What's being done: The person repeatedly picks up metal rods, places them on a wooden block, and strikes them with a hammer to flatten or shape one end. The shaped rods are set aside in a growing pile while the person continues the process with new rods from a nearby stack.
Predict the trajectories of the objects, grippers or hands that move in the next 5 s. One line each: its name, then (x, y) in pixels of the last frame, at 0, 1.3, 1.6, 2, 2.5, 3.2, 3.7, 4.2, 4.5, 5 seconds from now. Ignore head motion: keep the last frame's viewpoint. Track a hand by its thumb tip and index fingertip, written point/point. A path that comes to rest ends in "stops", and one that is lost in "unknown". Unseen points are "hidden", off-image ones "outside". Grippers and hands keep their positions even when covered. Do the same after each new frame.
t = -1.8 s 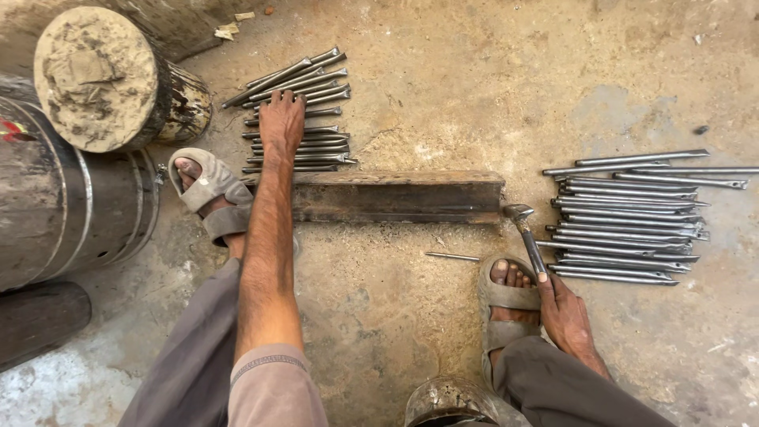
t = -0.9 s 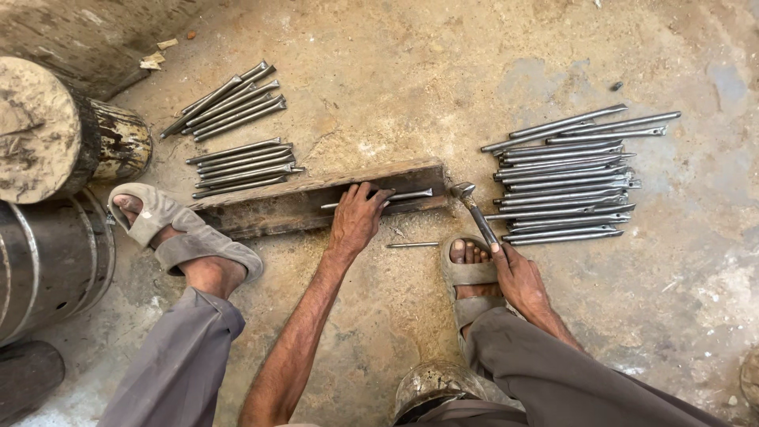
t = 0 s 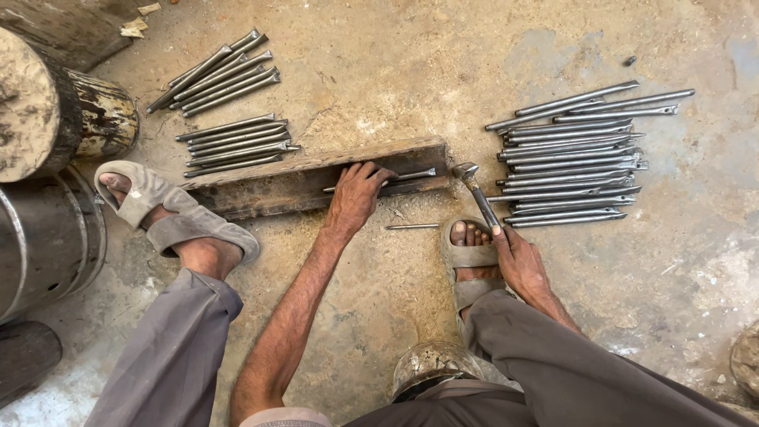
hammer: (480, 199) (471, 125) (500, 136) (545, 166) (543, 170) (539, 179) (548, 166) (560, 165) (526, 151) (565, 169)
steel rod with flattened end: (381, 181) (416, 142) stops
thin metal punch: (412, 227) (412, 227) (412, 227) (458, 198) (473, 103) (488, 118) (479, 126) (476, 123) (477, 120) (481, 127)
long rusty rail block: (320, 183) (335, 143) (357, 152) stops
left hand: (380, 185)/(391, 176) (365, 113)/(361, 97) (441, 192)/(441, 177) (441, 209)/(451, 194) (453, 122)/(452, 105) (454, 135)/(458, 107) (449, 140)/(468, 115) (450, 136)/(468, 112) (453, 135)/(472, 108) (458, 137)/(478, 110)
right hand: (498, 230)/(500, 235) (484, 154)/(489, 164) (518, 167)/(512, 190) (557, 201)/(545, 227) (558, 202)/(550, 222) (554, 209)/(547, 224) (572, 205)/(559, 226) (580, 207)/(561, 213) (562, 201)/(553, 212) (581, 204)/(561, 198)

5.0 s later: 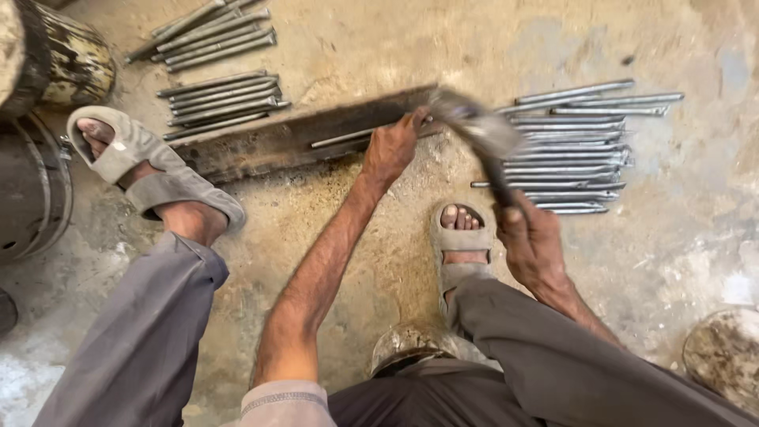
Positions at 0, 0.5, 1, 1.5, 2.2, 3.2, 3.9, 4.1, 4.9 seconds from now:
hammer: (492, 166) (543, 179) (465, 150) (484, 152) (480, 178) (468, 177) (430, 166) (433, 155) (457, 195)
steel rod with flattened end: (368, 133) (368, 133) (368, 133) (368, 133) (368, 133) (385, 157) (375, 166) (377, 162) (380, 155)
thin metal punch: (422, 116) (422, 111) (423, 115) (423, 111) (416, 166) (405, 173) stops
left hand: (407, 124)/(426, 98) (406, 119)/(426, 91) (406, 119)/(430, 84) (414, 112)/(424, 85) (411, 170)/(404, 154) (362, 182)/(360, 171) (361, 190)/(357, 185) (363, 190)/(357, 181) (362, 185)/(356, 175)
right hand: (502, 202)/(488, 194) (526, 194)/(505, 196) (496, 195)/(494, 193) (505, 189)/(500, 209) (494, 214)/(480, 234) (487, 211)/(480, 226) (455, 192)/(461, 201) (466, 190)/(467, 203) (458, 185)/(457, 187)

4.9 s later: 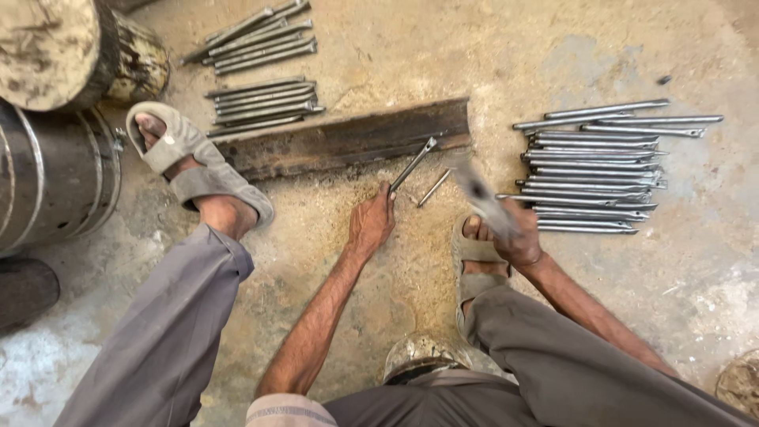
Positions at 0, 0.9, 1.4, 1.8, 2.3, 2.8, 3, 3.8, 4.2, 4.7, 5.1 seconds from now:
hammer: (489, 211) (482, 172) (484, 176) (478, 171) (496, 193) (500, 178) (497, 176) (485, 181) (486, 177) stops
steel rod with flattened end: (412, 167) (415, 172) (415, 169) (416, 168) (419, 170) (432, 162) (452, 157) (599, 192) (557, 236) stops
steel rod with flattened end: (255, 87) (255, 87) (255, 87) (255, 87) (255, 87) (255, 87) (255, 87) (255, 87) (255, 87) (258, 89) (348, 72)
left hand: (392, 196)/(387, 186) (398, 197)/(391, 188) (398, 194)/(392, 181) (403, 190)/(395, 174) (400, 199)/(394, 191) (413, 192)/(419, 207) (423, 190)/(433, 208) (564, 187)/(582, 164) (309, 78)/(320, 55) (252, 96)/(248, 64) (336, 86)/(346, 75)
right hand: (490, 200)/(488, 203) (503, 207)/(500, 214) (509, 207)/(502, 211) (505, 204)/(499, 207) (505, 211)/(496, 217) (510, 219)/(505, 224) (506, 212)/(508, 212) (488, 230)/(489, 214) (494, 215)/(502, 217) (497, 215)/(506, 216) (498, 213)/(507, 212)

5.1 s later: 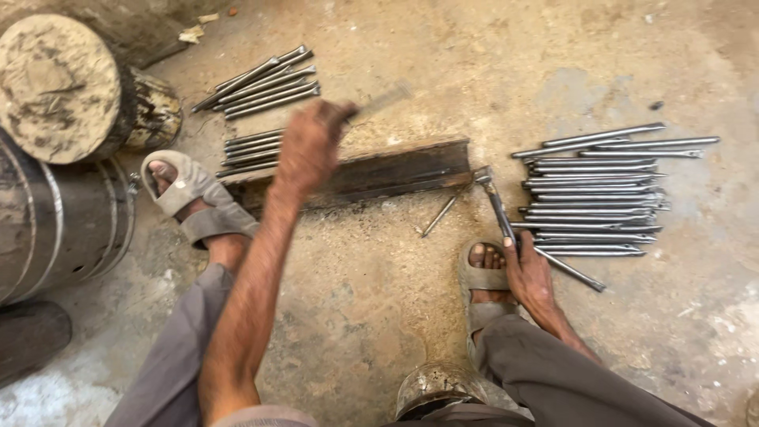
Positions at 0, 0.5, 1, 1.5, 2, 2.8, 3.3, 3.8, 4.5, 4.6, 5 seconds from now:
steel rod with flattened end: (353, 113) (389, 178) (396, 180) stops
thin metal punch: (439, 216) (439, 216) (439, 216) (439, 216) (440, 215) (438, 169) (435, 170) (441, 172) stops
left hand: (343, 126)/(351, 115) (379, 185)/(393, 170) (389, 184)/(400, 172) (403, 187)/(414, 171) (432, 224)/(429, 197) (433, 174)/(426, 153) (431, 177)/(433, 154) (433, 180)/(428, 161) (430, 176)/(439, 154) (432, 175)/(445, 152) (433, 176)/(449, 150)
right hand: (509, 241)/(517, 238) (510, 241)/(515, 239) (509, 241)/(515, 238) (510, 242)/(515, 240) (511, 240)/(515, 239) (511, 241)/(515, 240) (510, 242)/(514, 242) (510, 242)/(515, 242) (520, 254)/(516, 262) (523, 255)/(521, 263) (527, 248)/(522, 256)

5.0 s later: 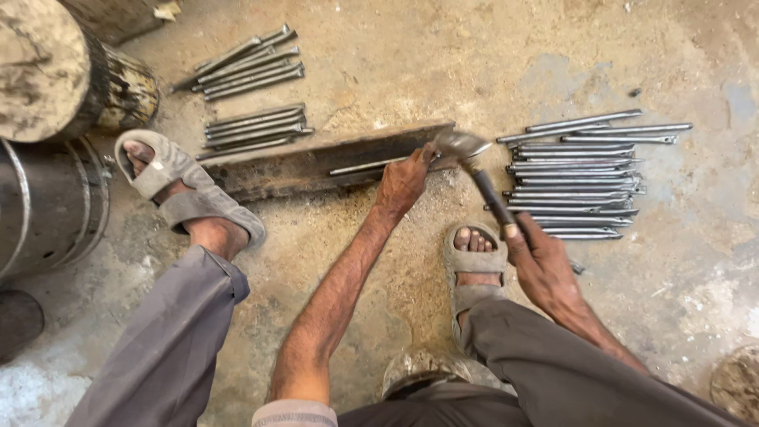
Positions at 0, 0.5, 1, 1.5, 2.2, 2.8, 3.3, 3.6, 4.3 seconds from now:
hammer: (482, 180) (493, 188) (491, 186) (487, 185) (489, 181) (531, 197) (478, 177) (534, 182) (547, 170)
left hand: (418, 160)/(433, 133) (423, 158)/(414, 130) (418, 160)/(415, 129) (418, 162)/(432, 136) (416, 162)/(434, 134) stops
right hand: (508, 227)/(503, 237) (514, 233)/(506, 246) (513, 233)/(508, 245) (510, 231)/(506, 243) (516, 233)/(510, 243) (526, 221)/(516, 219) (511, 216)/(508, 221) (531, 227)/(523, 223) (546, 219)/(525, 234)

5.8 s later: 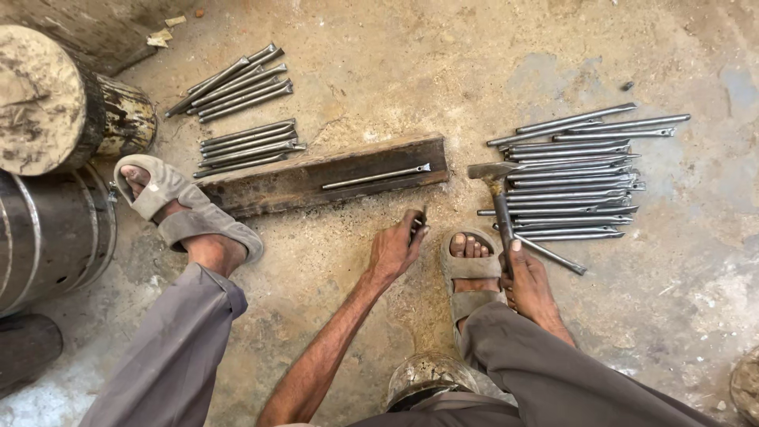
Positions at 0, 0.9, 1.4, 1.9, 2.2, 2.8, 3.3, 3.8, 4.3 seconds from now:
hammer: (500, 206) (487, 208) (516, 215) (508, 226) (501, 203) (490, 223) (475, 216) (446, 206) (464, 217)
steel rod with flattened end: (376, 177) (376, 177) (376, 177) (376, 177) (376, 177) (378, 183) (403, 199) (397, 205) (402, 200)
thin metal punch: (421, 221) (425, 170) (426, 169) (427, 168) (419, 180) (428, 219) stops
left hand: (421, 226)/(416, 213) (414, 182)/(427, 166) (416, 178)/(424, 158) (413, 177)/(425, 156) (418, 184)/(423, 169) (368, 190)/(359, 172) (382, 220)/(382, 211) (383, 221)/(388, 228) (384, 220)/(387, 226)
right hand: (518, 245)/(503, 269) (511, 250)/(500, 264) (529, 257)/(513, 259) (511, 246)/(504, 240) (520, 243)/(507, 261) (510, 259)/(503, 280) (499, 250)/(495, 259) (473, 233)/(479, 243) (476, 231)/(479, 232)

